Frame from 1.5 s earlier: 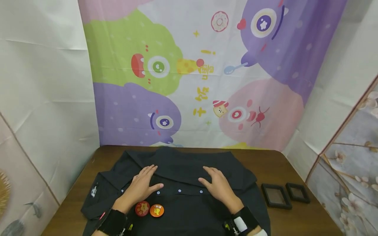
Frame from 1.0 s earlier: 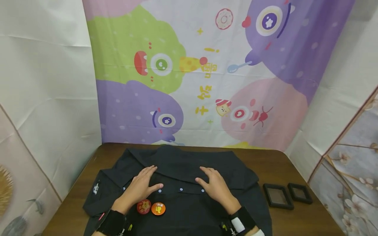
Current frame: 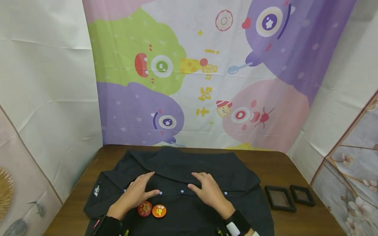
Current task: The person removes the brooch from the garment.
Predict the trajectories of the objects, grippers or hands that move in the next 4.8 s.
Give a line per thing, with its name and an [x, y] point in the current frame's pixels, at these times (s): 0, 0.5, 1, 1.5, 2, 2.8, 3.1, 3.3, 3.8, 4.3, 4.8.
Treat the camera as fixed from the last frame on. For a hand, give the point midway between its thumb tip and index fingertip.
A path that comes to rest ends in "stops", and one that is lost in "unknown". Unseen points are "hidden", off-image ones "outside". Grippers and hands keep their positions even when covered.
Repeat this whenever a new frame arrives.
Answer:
left hand: [158, 178] [156, 181] [155, 182] [154, 185] [154, 189] [154, 195] [154, 196] [155, 197] [155, 200] stops
right hand: [188, 176] [184, 176] [182, 176] [178, 178] [175, 182] [170, 188] [168, 190] [168, 190] [166, 193] [163, 197] [161, 200]

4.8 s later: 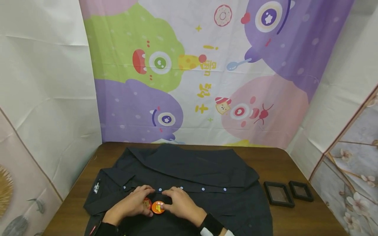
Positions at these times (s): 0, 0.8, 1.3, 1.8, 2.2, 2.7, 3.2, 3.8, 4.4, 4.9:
right hand: [161, 197] [159, 203] stops

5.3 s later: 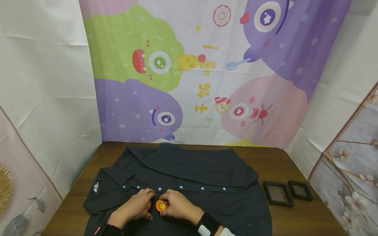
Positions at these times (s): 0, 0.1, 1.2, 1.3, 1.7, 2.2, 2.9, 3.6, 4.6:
orange round badge brooch: [162, 206] [162, 205] [164, 201] [164, 201] [165, 200] [165, 197] [165, 196] [166, 195] [166, 193]
left hand: [155, 203] [155, 204] [155, 203] [155, 203] [155, 202] [156, 200] [157, 196] [159, 188] [162, 187]
right hand: [160, 203] [160, 203] [162, 200] [162, 199] [162, 198] [163, 196] [162, 195] [163, 193] [164, 191]

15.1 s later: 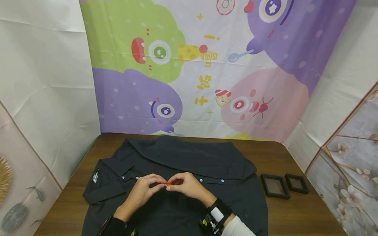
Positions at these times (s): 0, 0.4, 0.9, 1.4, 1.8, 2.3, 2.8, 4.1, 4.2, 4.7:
orange round badge brooch: [167, 185] [168, 184] [170, 184] [170, 184] [171, 183] [173, 182] [176, 181] [180, 179] stops
right hand: [166, 183] [168, 182] [168, 182] [167, 182] [168, 182] [169, 181] [172, 180] [175, 178] stops

